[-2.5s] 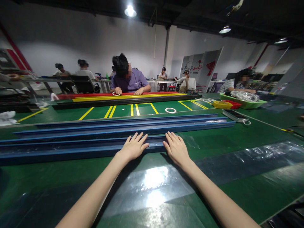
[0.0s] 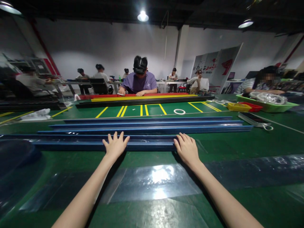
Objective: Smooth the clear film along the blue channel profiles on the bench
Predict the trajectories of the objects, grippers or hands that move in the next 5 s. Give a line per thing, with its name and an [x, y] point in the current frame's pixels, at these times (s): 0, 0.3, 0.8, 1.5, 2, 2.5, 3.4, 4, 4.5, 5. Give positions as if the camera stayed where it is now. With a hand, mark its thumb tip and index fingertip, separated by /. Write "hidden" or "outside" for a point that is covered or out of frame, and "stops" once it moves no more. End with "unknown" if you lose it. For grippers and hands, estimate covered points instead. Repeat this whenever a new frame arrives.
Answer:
clear film strip: [103, 141] [103, 141] [103, 141] [104, 141] [106, 141] [106, 141] [108, 142] [108, 141] [111, 141] [112, 140]
left hand: [129, 137]/[122, 132] [123, 136]/[115, 132] [131, 136]/[129, 132] [133, 141]/[133, 134] [134, 138]/[134, 132] [154, 143]/[153, 135] [143, 139]/[143, 134] [171, 148]/[171, 142] stops
right hand: [175, 140]/[176, 137] [174, 141]/[175, 137] [171, 143]/[172, 137] [171, 143]/[171, 137] [169, 144]/[170, 138] [170, 144]/[170, 137] [183, 134]/[181, 131] [189, 137]/[186, 140] [190, 136]/[189, 138] [187, 140]/[188, 141]

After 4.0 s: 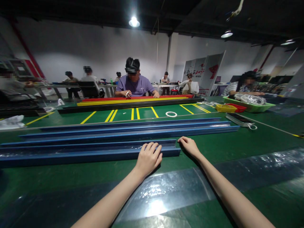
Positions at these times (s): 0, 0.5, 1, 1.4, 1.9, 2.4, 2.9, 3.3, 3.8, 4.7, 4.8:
left hand: [161, 154]/[162, 147] [161, 154]/[161, 146] [160, 152]/[161, 147] [159, 151]/[158, 148] [158, 152]/[157, 147] [157, 152]/[154, 152] stops
right hand: [181, 139]/[178, 143] [181, 139]/[181, 141] [178, 143]/[179, 144] [178, 143]/[177, 144] [178, 142]/[179, 142] [177, 144]/[178, 146] stops

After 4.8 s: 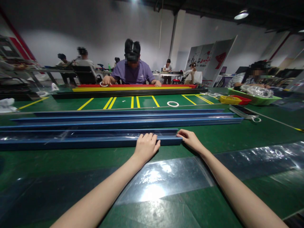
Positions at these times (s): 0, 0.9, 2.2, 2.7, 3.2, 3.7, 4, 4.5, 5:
left hand: [159, 140]/[155, 140] [159, 141]/[152, 142] [148, 143]/[146, 140] [149, 142]/[143, 142] stops
right hand: [177, 135]/[177, 138] [178, 134]/[177, 137] [177, 134]/[177, 137] [177, 135]/[177, 137] [181, 131]/[178, 134] [166, 140]/[168, 141] [167, 139]/[169, 141] [163, 137]/[167, 139] [157, 131]/[161, 136]

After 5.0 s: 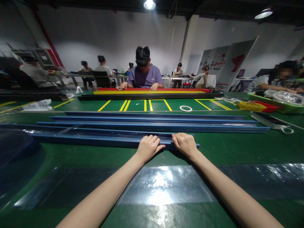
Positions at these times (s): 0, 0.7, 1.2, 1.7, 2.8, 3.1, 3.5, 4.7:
right hand: [172, 135]/[176, 141] [192, 134]/[194, 141] [192, 133]/[193, 140] [192, 134]/[194, 140] [187, 136]/[190, 141] [187, 135]/[190, 141] [188, 136]/[190, 141] [189, 135]/[192, 143]

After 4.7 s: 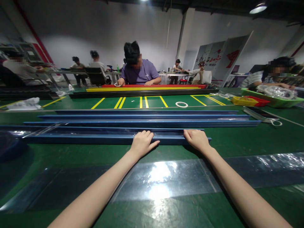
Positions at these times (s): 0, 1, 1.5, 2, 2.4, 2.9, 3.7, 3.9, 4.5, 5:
blue channel profile: [117, 137] [123, 137] [123, 136] [123, 136] [127, 136] [132, 138] stops
clear film strip: [116, 134] [120, 134] [120, 133] [121, 133] [124, 133] [129, 134] [129, 134] [129, 135] [128, 134] [131, 135]
right hand: [184, 130]/[187, 138] [164, 132]/[167, 138] [166, 129]/[169, 136] [164, 130]/[168, 135] [171, 129]/[174, 135] [189, 130]/[192, 137] [172, 130]/[178, 137] [171, 131]/[177, 137] [173, 131]/[177, 137] [177, 130]/[181, 136]

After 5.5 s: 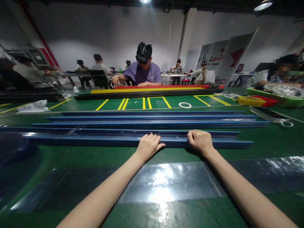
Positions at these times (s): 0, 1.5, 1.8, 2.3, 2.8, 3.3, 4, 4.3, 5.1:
blue channel profile: [140, 139] [139, 139] [139, 139] [139, 139] [141, 139] [147, 139] stops
right hand: [189, 132]/[191, 138] [187, 133]/[190, 139] [185, 134]/[189, 140] [173, 133]/[177, 139] [179, 131]/[181, 138] [191, 131]/[193, 138] [183, 133]/[187, 139] stops

